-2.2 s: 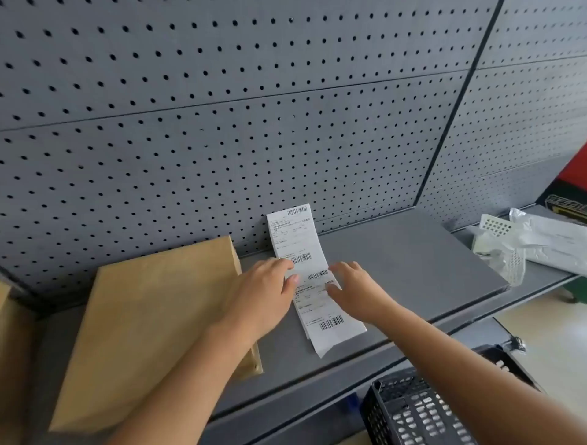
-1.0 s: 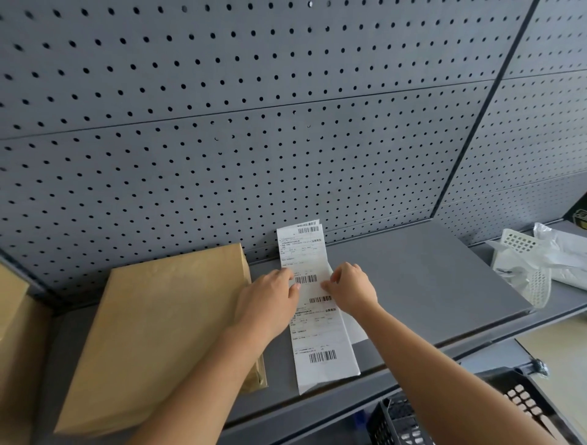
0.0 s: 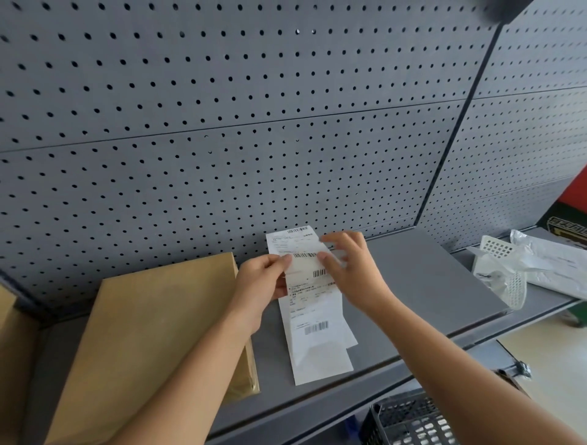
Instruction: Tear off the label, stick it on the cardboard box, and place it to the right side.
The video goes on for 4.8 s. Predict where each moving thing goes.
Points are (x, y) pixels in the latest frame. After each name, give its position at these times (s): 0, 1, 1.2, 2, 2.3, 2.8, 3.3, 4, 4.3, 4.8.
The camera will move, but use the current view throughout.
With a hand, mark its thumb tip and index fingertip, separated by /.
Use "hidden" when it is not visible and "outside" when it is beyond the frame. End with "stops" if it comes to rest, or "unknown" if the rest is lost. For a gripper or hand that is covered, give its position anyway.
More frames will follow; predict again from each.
strip of shipping labels on backing paper: (310, 307) (306, 311) (307, 314) (305, 309) (306, 307) (312, 316) (310, 326) (311, 298) stops
white shipping label: (312, 305) (301, 311) (301, 307) (292, 284) (303, 291) (312, 304) (334, 337) (218, 321) (162, 326) (159, 325)
white shipping label: (298, 248) hidden hidden (298, 244) (293, 239) (289, 254) (299, 259) (292, 261) stops
left hand: (289, 258)/(295, 266) (287, 260)/(291, 254) (291, 262)/(300, 260) (280, 257)/(281, 256) (279, 258)/(286, 259) (309, 288)/(306, 274) (300, 286)/(301, 287) (190, 301)/(213, 292) (123, 301)/(132, 302) (122, 312)/(135, 311)
right hand: (321, 253)/(320, 243) (301, 278)/(298, 273) (303, 278)/(298, 269) (316, 279)/(311, 282) (339, 283)/(328, 287) (354, 285)/(344, 287) (401, 303)/(379, 308) (229, 268)/(217, 263) (164, 269)/(165, 242) (181, 295)/(177, 308)

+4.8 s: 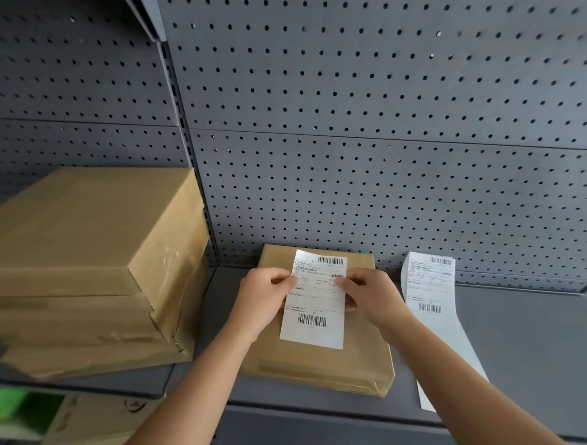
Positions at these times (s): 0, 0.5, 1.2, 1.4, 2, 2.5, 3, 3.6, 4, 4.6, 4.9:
white shipping label: (316, 298) (314, 302) (310, 307) (313, 304) (313, 298) (583, 321) stops
flat brown cardboard box: (316, 321) (316, 321) (316, 321) (316, 321) (316, 321) (316, 321) (316, 321) (317, 321) (409, 321) outside outside
left hand: (294, 277)/(300, 279) (293, 281)/(288, 272) (304, 284)/(306, 259) (297, 281)/(297, 256) (303, 305)/(305, 275) (298, 320)/(301, 286) (271, 346)/(270, 305) (256, 333)/(265, 327) (342, 335)/(340, 329) (566, 350)/(536, 344) (563, 354)/(533, 350)
right hand: (339, 279)/(335, 289) (333, 280)/(338, 269) (310, 288)/(309, 267) (325, 287)/(327, 265) (307, 313)/(310, 281) (322, 332)/(319, 291) (339, 369)/(345, 325) (387, 347)/(375, 339) (507, 352)/(494, 338) outside outside

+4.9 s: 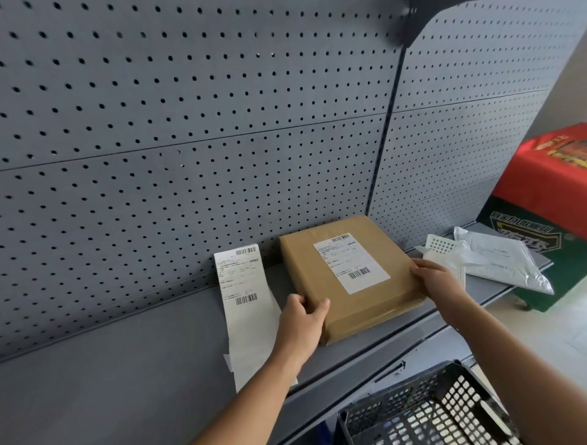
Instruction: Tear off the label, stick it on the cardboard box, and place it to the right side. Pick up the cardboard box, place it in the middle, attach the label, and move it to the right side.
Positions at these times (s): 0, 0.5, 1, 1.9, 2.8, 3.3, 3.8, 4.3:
flat brown cardboard box: (353, 277) (339, 275) stops
flat brown cardboard box: outside outside outside outside outside (87, 377) (90, 381) (83, 378)
left hand: (325, 296)/(313, 301) (271, 273)/(260, 267) outside unknown
right hand: (412, 267)/(405, 264) (382, 247)/(380, 237) (162, 232)/(162, 215) outside (75, 293)/(64, 292) (163, 334)/(157, 321) (171, 339)/(168, 327) (256, 301)/(255, 287)

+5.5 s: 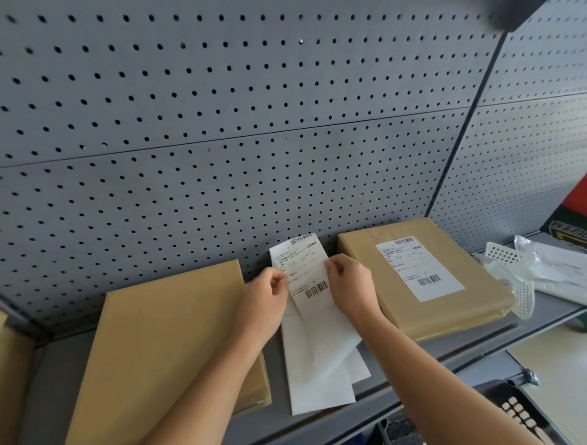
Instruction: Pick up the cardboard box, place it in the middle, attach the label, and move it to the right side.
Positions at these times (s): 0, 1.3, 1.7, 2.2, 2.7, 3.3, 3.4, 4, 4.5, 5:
strip of shipping labels on backing paper: (318, 321) (321, 359) (314, 363) (319, 360) (313, 352) (312, 378) (311, 380) (329, 355) (324, 375) (295, 324)
white shipping label: (306, 272) (308, 322) (303, 321) (304, 322) (295, 310) (309, 328) (312, 331) (331, 309) (280, 309) (191, 345)
left hand: (284, 277)/(287, 279) (286, 274)/(297, 280) (286, 275)/(293, 281) (288, 278)/(290, 281) (284, 276)/(287, 285) (311, 282)/(318, 295) (316, 293)/(317, 296) (317, 293)/(312, 299) (266, 298)/(269, 293) (185, 305)/(201, 305)
right hand: (332, 261)/(325, 268) (307, 287)/(305, 264) (302, 286)/(298, 276) (294, 288)/(293, 277) (297, 289)/(296, 288) (322, 291)/(316, 285) (326, 291)/(317, 284) (364, 260)/(336, 252) (329, 255)/(297, 241) (220, 266)/(182, 247)

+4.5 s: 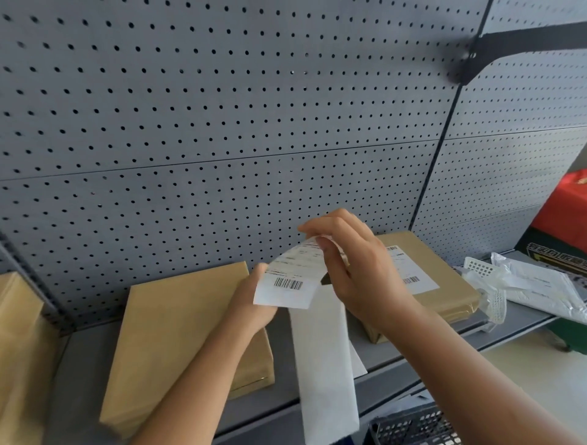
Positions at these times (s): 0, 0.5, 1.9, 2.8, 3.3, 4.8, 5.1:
strip of shipping labels on backing paper: (321, 353) (330, 313) stops
white shipping label: (293, 274) (235, 299) (194, 322) (193, 327) (195, 326) (180, 332) (180, 332)
left hand: (274, 287)/(275, 284) (220, 276)/(229, 280) (166, 313)/(167, 321) (174, 304)/(169, 279) (170, 315)/(168, 290) (163, 394)/(171, 342) (131, 388)/(118, 350)
right hand: (327, 241)/(304, 229) (246, 249)/(219, 233) (215, 295)/(215, 298) (203, 301)/(199, 286) (206, 308)/(211, 285) (180, 388)/(195, 353) (225, 372)/(236, 325)

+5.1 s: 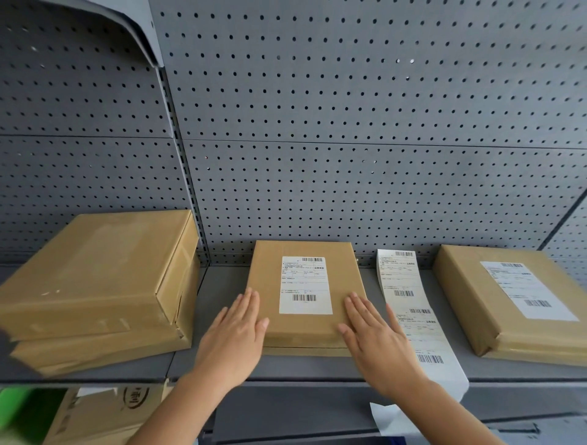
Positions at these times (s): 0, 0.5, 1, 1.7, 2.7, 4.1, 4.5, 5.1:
flat brown cardboard box: (306, 296) (305, 297) (356, 279) (553, 260) (550, 271) stops
flat brown cardboard box: (103, 273) (103, 273) (103, 273) (103, 273) (103, 273) (116, 275) (194, 256) (321, 284)
left hand: (268, 315)/(255, 285) (255, 309)/(250, 306) (301, 290)/(309, 290) (514, 262)/(493, 269) (405, 211)/(386, 200) (5, 279)/(22, 289) (111, 256)/(120, 277) (270, 282)/(256, 277)
right hand: (346, 326)/(347, 293) (362, 316)/(357, 313) (428, 297)/(413, 294) outside (539, 235)/(537, 226) (167, 255)/(168, 254) (250, 241)/(249, 238) (376, 280)/(368, 278)

